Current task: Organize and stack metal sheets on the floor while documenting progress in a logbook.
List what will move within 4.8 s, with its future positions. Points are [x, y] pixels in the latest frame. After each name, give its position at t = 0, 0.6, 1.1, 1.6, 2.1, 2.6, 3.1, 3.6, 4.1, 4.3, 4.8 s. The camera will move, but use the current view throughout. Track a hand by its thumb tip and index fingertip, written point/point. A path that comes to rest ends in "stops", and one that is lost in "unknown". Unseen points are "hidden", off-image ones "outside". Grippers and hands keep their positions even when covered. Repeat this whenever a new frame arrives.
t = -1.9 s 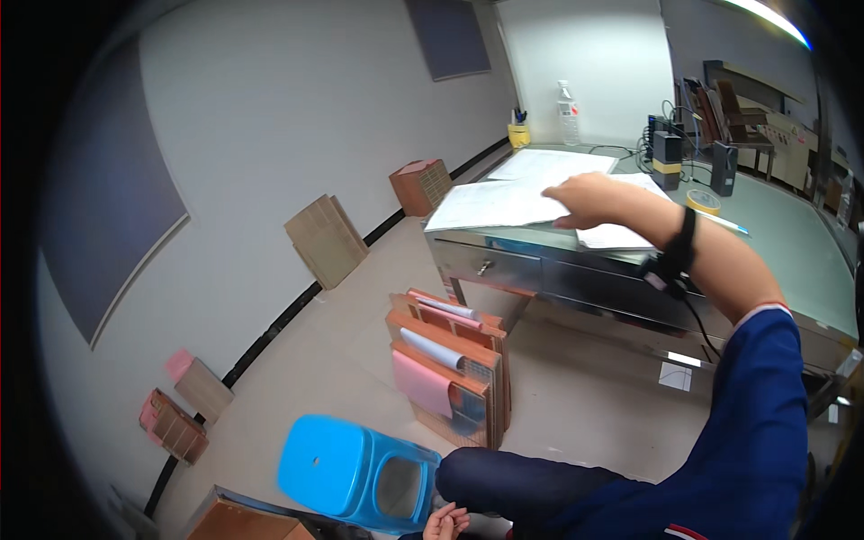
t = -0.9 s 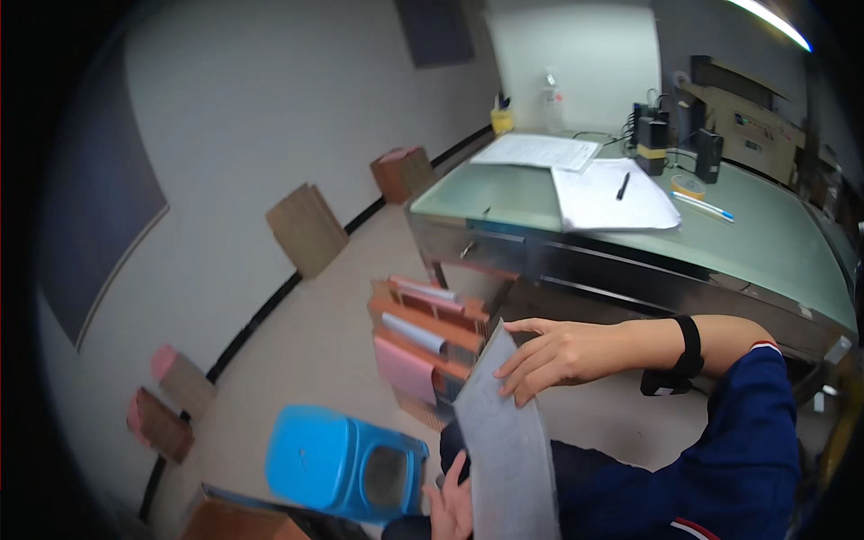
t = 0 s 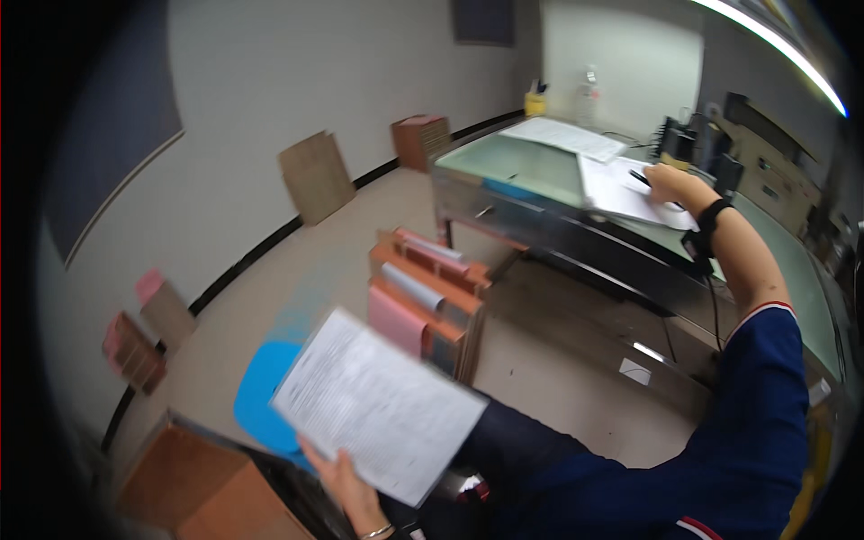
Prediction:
form in clear plastic sleeve: [378, 405] [322, 415] [312, 408] [349, 415] [379, 492] [341, 492] [315, 490] [323, 491] [319, 489] stops
stack of white log sheets: [629, 192] [637, 189] [581, 170] [445, 142] [338, 417] [337, 437] [311, 443] [291, 452] [285, 451] [285, 452] [293, 445]
black pen: [649, 184] [707, 183] [642, 217] [531, 272] [395, 335] [394, 355] [399, 356] [364, 379] [380, 427] stops
left hand: [346, 452]/[305, 433] [296, 444]/[300, 437] [278, 441]/[283, 431] [316, 459]/[323, 453] [356, 513]/[367, 514] [318, 510]/[318, 509] [357, 483]/[341, 470] [402, 485]/[385, 469] [393, 485]/[382, 473] stops
right hand: [652, 195]/[654, 188] [699, 193]/[711, 201] unknown

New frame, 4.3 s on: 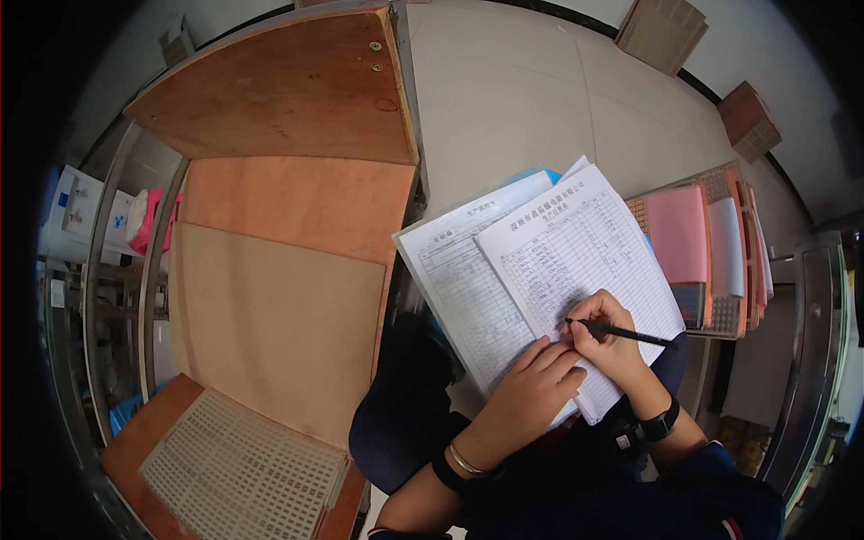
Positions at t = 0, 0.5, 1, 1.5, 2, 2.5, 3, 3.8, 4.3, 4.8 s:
stack of white log sheets: [579, 281] [581, 278] [577, 279] [575, 281] [575, 281] [577, 280] [577, 281] [585, 311] [592, 294] [589, 291]
black pen: [621, 332] [619, 328] [615, 328] [618, 327] [618, 321] [620, 319] [629, 314] [574, 285] [641, 327] [631, 335]
left hand: [576, 396]/[582, 374] [570, 395]/[579, 375] [570, 393]/[577, 376] [575, 396]/[580, 378] [571, 396]/[577, 378] [570, 396]/[576, 378] [530, 356]/[529, 331] [423, 293]/[397, 271] [582, 393]/[593, 381] [577, 393]/[586, 383]
right hand: [572, 327]/[576, 318] [568, 328]/[579, 326] [565, 331]/[577, 331] [567, 329]/[581, 330] [570, 327]/[582, 327] [572, 325]/[586, 324] [580, 313]/[590, 316] [557, 256]/[545, 234] [601, 330]/[609, 326] [590, 334]/[601, 337]

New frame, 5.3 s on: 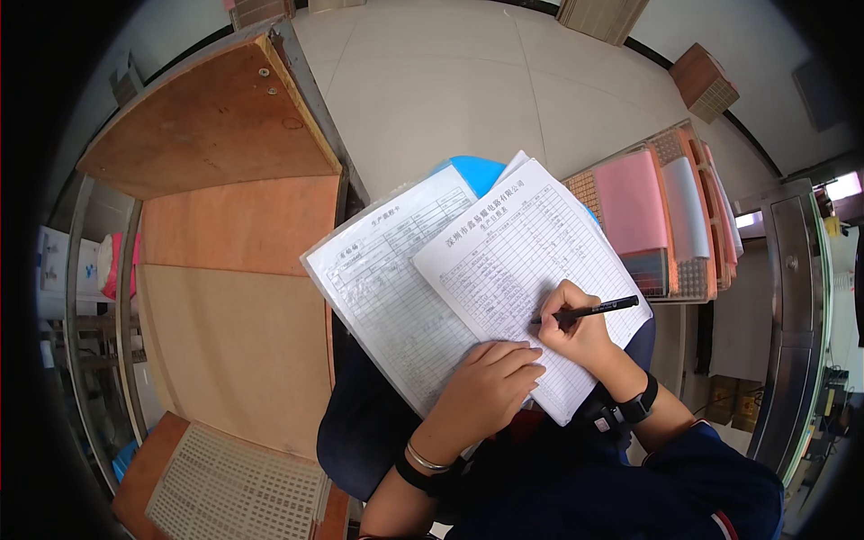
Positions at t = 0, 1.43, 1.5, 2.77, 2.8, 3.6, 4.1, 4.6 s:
form in clear plastic sleeve: [401, 294] [403, 297] [404, 297] [403, 294] [402, 294] [422, 322] [412, 329] [409, 329]
stack of white log sheets: [531, 275] [529, 277] [529, 277] [530, 278] [530, 278] [516, 291] [507, 294] [506, 292]
black pen: [586, 310] [589, 306] [591, 305] [592, 301] [593, 302] [616, 287] [601, 282] [601, 279]
left hand: [530, 384]/[540, 372] [531, 387]/[540, 375] [531, 387]/[540, 374] [528, 385]/[538, 374] [528, 385]/[538, 375] [368, 317]/[310, 300] [356, 316]/[350, 299] [358, 318]/[357, 302]
right hand: [540, 319]/[553, 319] [545, 310]/[558, 310] [546, 310]/[559, 311] [547, 311]/[562, 311] [547, 310]/[561, 310] [604, 256]/[599, 243] [561, 286]/[572, 286] [560, 286]/[574, 285]

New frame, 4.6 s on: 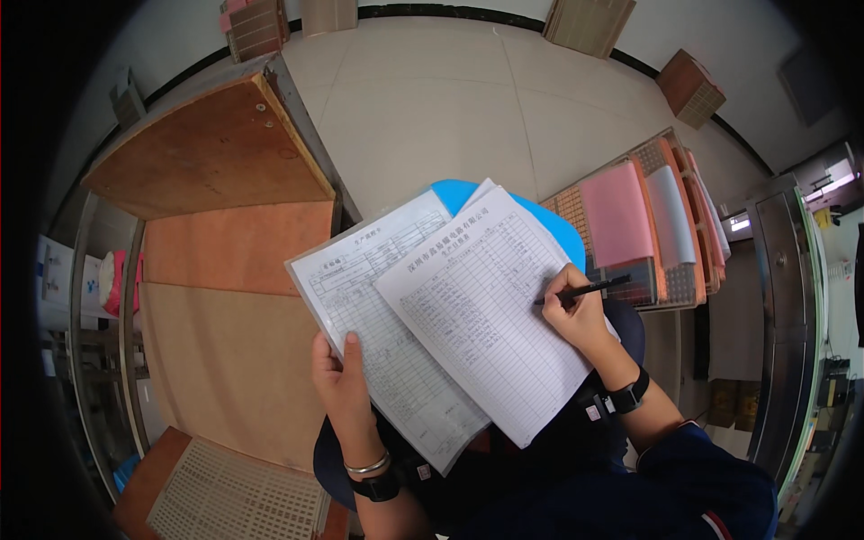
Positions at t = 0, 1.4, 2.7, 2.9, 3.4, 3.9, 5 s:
form in clear plastic sleeve: [398, 344] [379, 325] [389, 337] [391, 339] [392, 339] [391, 339] [356, 312]
stack of white log sheets: [491, 308] [520, 308] [513, 304] [513, 307] [510, 307] [511, 307] [390, 313]
black pen: [583, 290] [587, 284] [576, 288] [576, 286] [577, 285] [579, 283] [579, 338]
left hand: [350, 334]/[350, 320] [297, 366]/[290, 344] unknown
right hand: [544, 299]/[558, 298] [559, 275]/[558, 271] [537, 296]/[549, 296] [537, 295]/[549, 295] [537, 295]/[551, 295] [540, 292]/[552, 292] [544, 320]/[522, 298]

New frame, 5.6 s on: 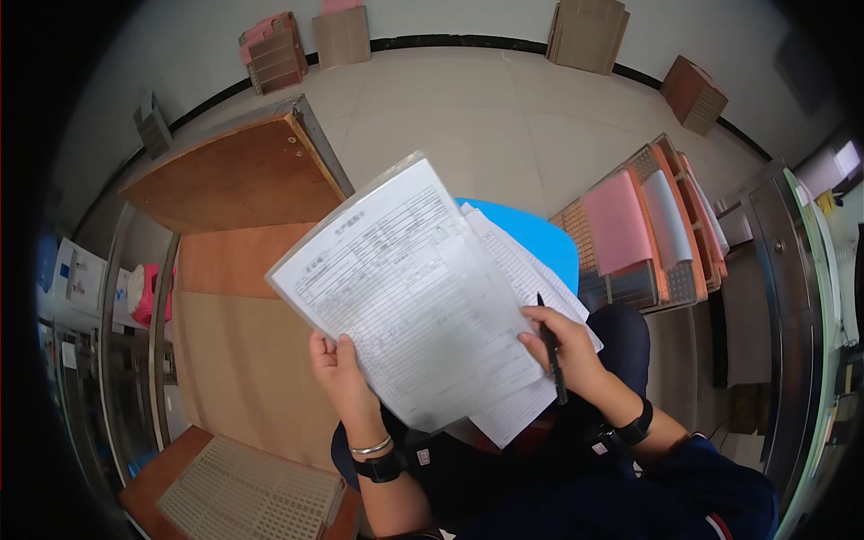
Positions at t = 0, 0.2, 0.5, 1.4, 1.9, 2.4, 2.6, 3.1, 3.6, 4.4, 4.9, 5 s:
form in clear plastic sleeve: [412, 300] [399, 308] [383, 313] [480, 295] [479, 280] stops
black pen: [552, 350] [532, 361] [508, 377] [604, 323] [526, 295] [511, 298] [514, 299] [519, 296] [519, 295] [527, 292] [514, 301] [516, 300]
left hand: [347, 336]/[337, 315] [335, 344]/[325, 324] [325, 350]/[316, 331] [537, 385]/[520, 334] [501, 369]/[511, 330] unknown
right hand: [523, 340]/[526, 313] [506, 353]/[507, 317] [492, 369]/[483, 332] [576, 290]/[578, 293] [507, 287]/[496, 269] [492, 285]/[484, 267] [491, 284]/[483, 267] [488, 283]/[481, 267] [487, 282]/[480, 268] [483, 303]/[482, 289] [478, 308]/[486, 306] [477, 308]/[484, 304]

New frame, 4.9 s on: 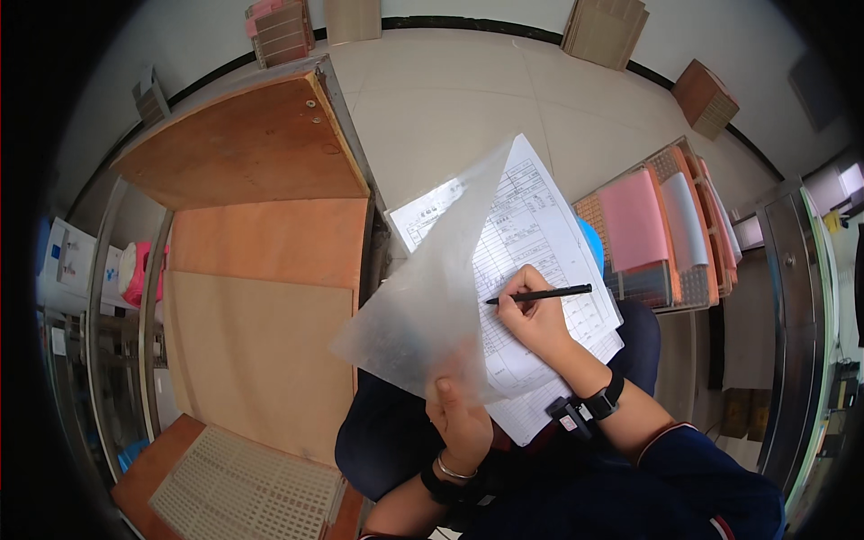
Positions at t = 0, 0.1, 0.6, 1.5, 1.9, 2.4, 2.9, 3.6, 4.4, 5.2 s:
left hand: [436, 382]/[462, 351] [449, 381]/[467, 350] [472, 380]/[472, 358] [450, 377]/[459, 357] [444, 389]/[451, 368] [439, 385]/[451, 371] [450, 385]/[442, 361] [444, 385]/[452, 359] stops

